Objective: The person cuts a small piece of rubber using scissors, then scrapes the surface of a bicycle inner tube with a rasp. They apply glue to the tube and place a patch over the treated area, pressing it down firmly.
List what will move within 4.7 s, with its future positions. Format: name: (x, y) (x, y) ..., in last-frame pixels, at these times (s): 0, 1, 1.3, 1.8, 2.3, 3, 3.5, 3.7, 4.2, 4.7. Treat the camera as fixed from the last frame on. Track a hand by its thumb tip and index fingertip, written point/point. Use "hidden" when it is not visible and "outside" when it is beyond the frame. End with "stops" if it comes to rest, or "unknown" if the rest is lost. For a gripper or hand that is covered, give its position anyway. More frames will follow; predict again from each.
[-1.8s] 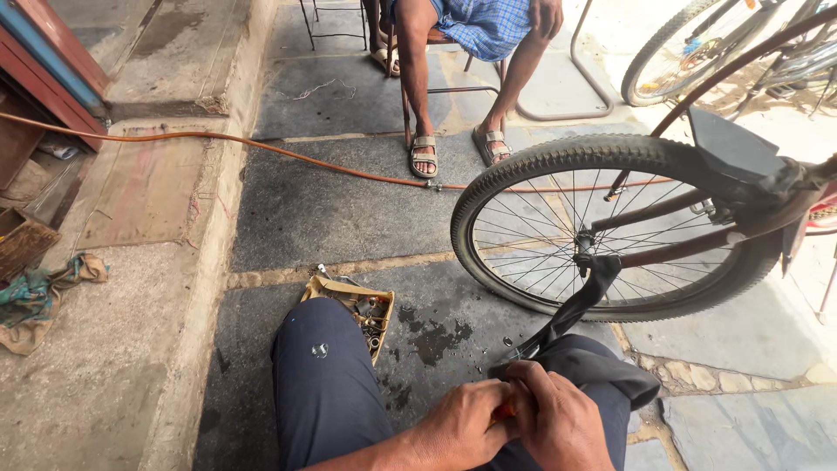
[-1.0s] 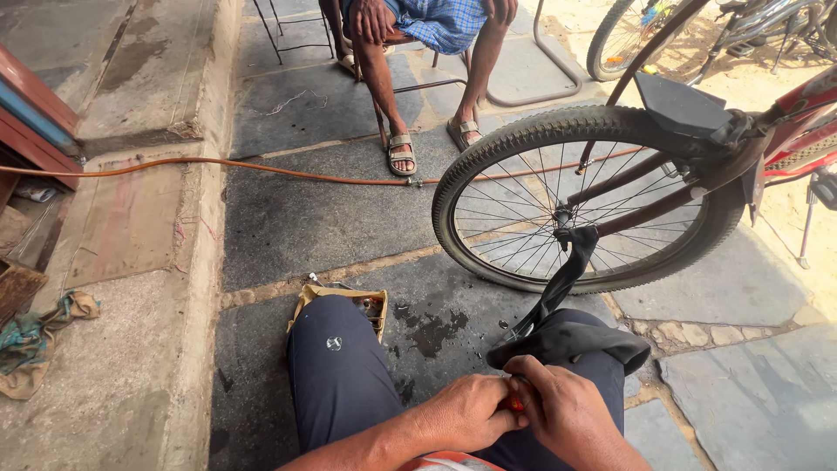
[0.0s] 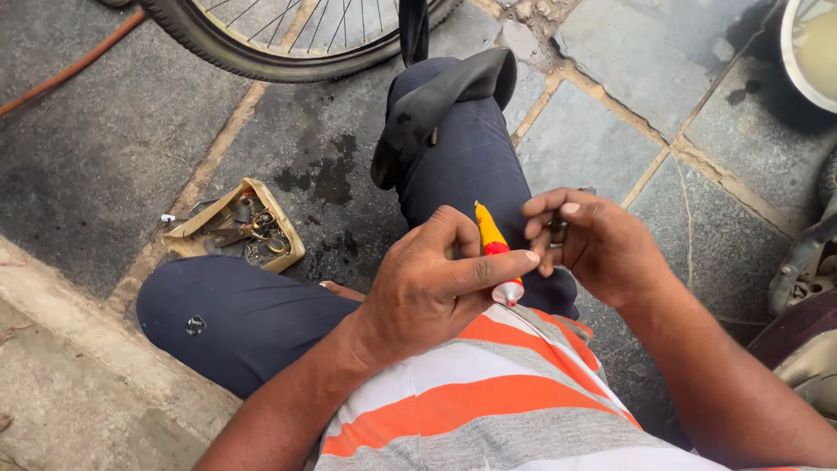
red and yellow glue tube: (496, 251) outside outside (537, 67) (521, 77) (552, 48) (442, 159) (434, 158) (438, 166) (437, 165)
black bicycle inner tube: (438, 98) (452, 113) (414, 106) (447, 112) (448, 117) (426, 102) (374, 123) (372, 122) (378, 129) (373, 133)
left hand: (505, 283)/(528, 257) (448, 172)/(458, 144) (431, 148)/(439, 119) (472, 169)/(473, 148) (471, 169)/(472, 148) (451, 154)/(452, 121) (408, 158)/(407, 135) (405, 152)/(405, 134) (409, 161)/(408, 148) (410, 163)/(408, 151)
right hand: (567, 204)/(528, 208) outside outside (564, 34)/(556, 49) (528, 55)/(533, 70) outside (454, 143)/(432, 137) (492, 135)/(482, 120) (453, 175)/(449, 155) (444, 147)/(445, 134)

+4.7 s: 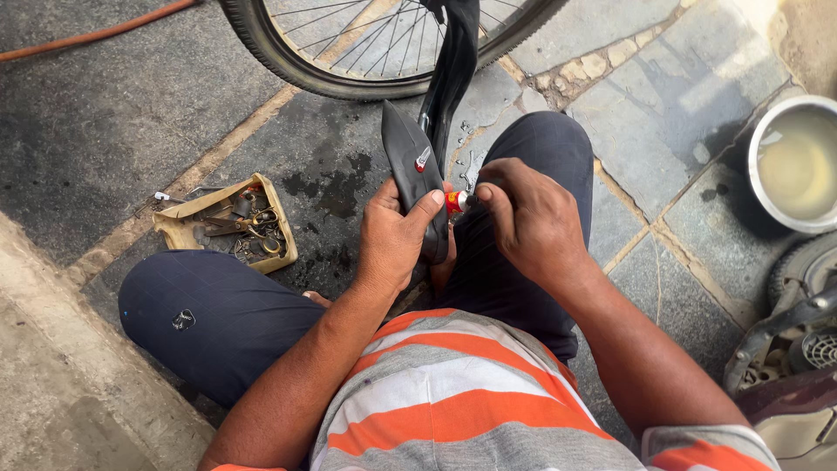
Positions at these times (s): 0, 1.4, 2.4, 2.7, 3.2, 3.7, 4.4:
red and yellow glue tube: (454, 200) (256, 193) stops
black bicycle inner tube: (413, 160) (457, 206) (492, 176) (507, 178) (519, 176) (510, 172) (504, 171)
left hand: (440, 194)/(439, 182) (465, 234)/(466, 226) (503, 229)/(501, 209) (514, 242)/(513, 214) (517, 241)/(525, 226) (509, 247)/(516, 216) (505, 247)/(508, 213)
right hand: (480, 186)/(484, 175) (227, 148)/(216, 139) (532, 107)/(548, 54) (553, 252)/(539, 195) (533, 269)/(522, 205) (526, 263)/(515, 201) (520, 255)/(505, 196)

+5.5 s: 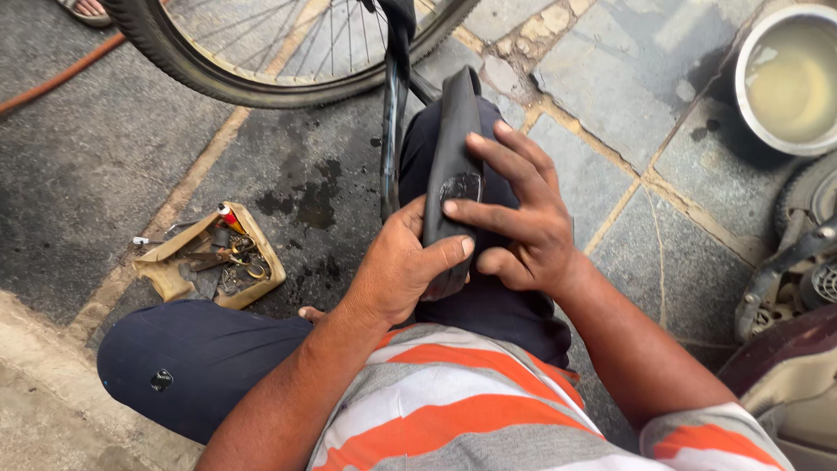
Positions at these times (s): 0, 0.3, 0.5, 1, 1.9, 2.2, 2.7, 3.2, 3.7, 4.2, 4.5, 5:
black bicycle inner tube: (455, 164) (457, 160) (454, 161) (453, 163) (451, 164) (448, 165) (449, 166) (448, 168) (448, 167) (440, 159) (433, 169) (428, 179)
left hand: (470, 243)/(470, 208) (469, 243)/(471, 207) (466, 242)/(467, 205) (467, 246)/(466, 205) (460, 247)/(463, 208) (458, 249)/(460, 210) (458, 247)/(460, 208) (458, 249)/(461, 207) (457, 246)/(460, 206) (444, 235)/(400, 197) (371, 194)/(374, 189) (394, 179)/(400, 171)
right hand: (484, 257)/(458, 196) (481, 250)/(454, 192) (476, 251)/(451, 195) (485, 247)/(454, 197) (480, 243)/(451, 197) (477, 251)/(447, 205) (476, 247)/(449, 199) (467, 254)/(441, 208) (510, 261)/(469, 223) (524, 169)/(517, 149) (506, 161)/(500, 137) (425, 102)/(411, 58)

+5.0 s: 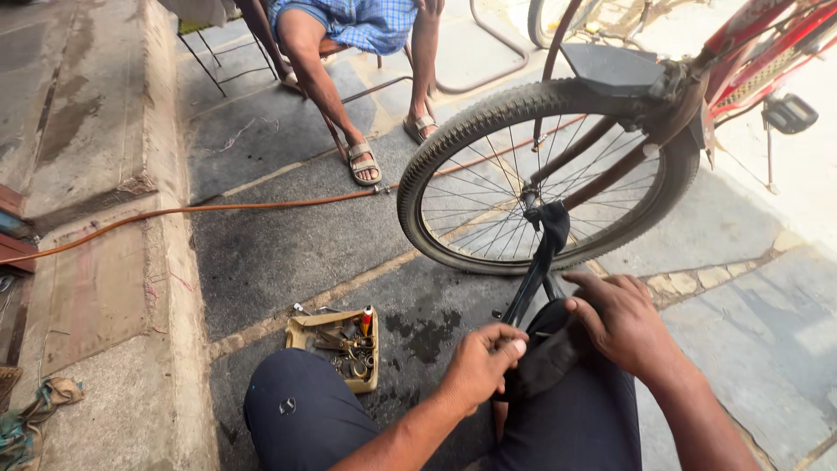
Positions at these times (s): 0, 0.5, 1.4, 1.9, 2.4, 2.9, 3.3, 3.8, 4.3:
small blue rubber patch: hidden (466, 347) (451, 338) (457, 342) (454, 342) (457, 349) (461, 351) (455, 345) (461, 341)
left hand: (522, 345)/(527, 342) (463, 302)/(488, 309) (445, 345)/(450, 335) (446, 340)/(450, 333) (444, 338)/(449, 329) (450, 347)/(451, 336) (451, 349)/(454, 341) (449, 352)/(451, 349) (441, 352)/(439, 351)
right hand: (568, 302)/(567, 273) (533, 348)/(530, 314) (456, 339)/(456, 335) (473, 340)/(463, 342) (473, 344)/(463, 338) (464, 358)/(465, 355) (467, 356)/(471, 355) (458, 350)/(468, 349) (469, 341)/(476, 343)

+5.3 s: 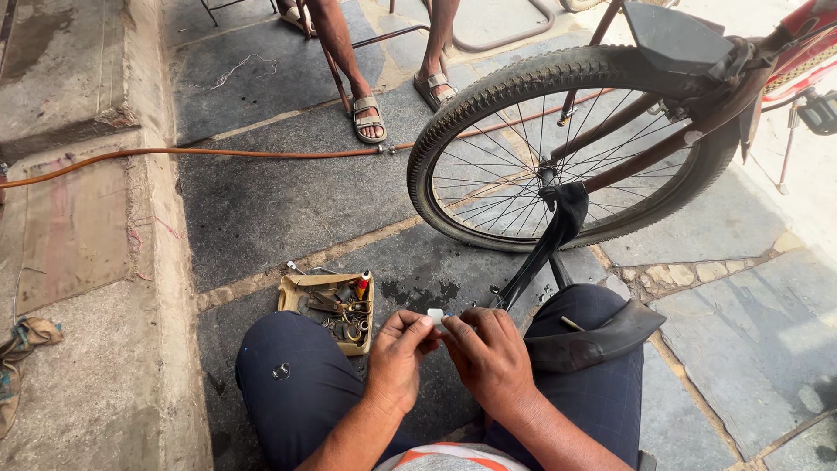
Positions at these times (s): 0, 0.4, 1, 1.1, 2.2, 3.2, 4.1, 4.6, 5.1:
small blue rubber patch: (447, 319) hidden hidden hidden hidden (466, 316) (459, 321) (462, 321) (472, 317)
white patch backing film: (435, 315) (422, 303) (422, 306) (421, 303) (446, 318) hidden hidden hidden hidden
left hand: (424, 319)/(423, 323) (412, 310)/(412, 311) (412, 312)/(411, 314) (411, 310)/(409, 313) (435, 323)/(440, 330) unknown
right hand: (450, 342)/(451, 320) (457, 329)/(472, 329) (447, 339)/(467, 345) (449, 342)/(460, 332) (453, 341)/(446, 319) (476, 323)/(475, 306) (469, 328)/(464, 315) (475, 324)/(474, 310) (484, 316)/(486, 303)

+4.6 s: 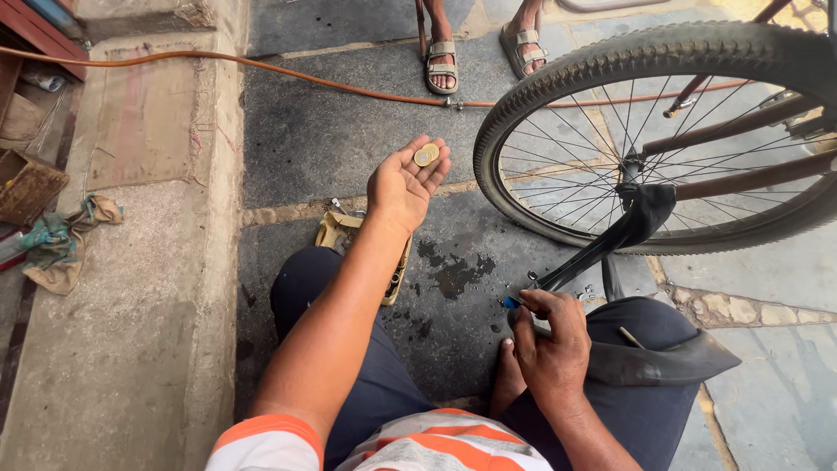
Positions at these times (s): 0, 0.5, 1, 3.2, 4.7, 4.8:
black bicycle inner tube: (658, 365) (658, 365) (658, 365) (658, 365) (620, 323) (604, 314)
small blue rubber patch: (510, 302) (518, 300) (511, 297) (506, 296) (693, 275) (661, 260)
left hand: (408, 147)/(429, 134) (388, 133)/(429, 124) (384, 125)/(428, 119) unknown
right hand: (522, 309)/(526, 295) (532, 303)/(538, 290) (526, 300)/(531, 284) (519, 303)/(517, 293) (708, 280)/(716, 271) (682, 261)/(687, 251)

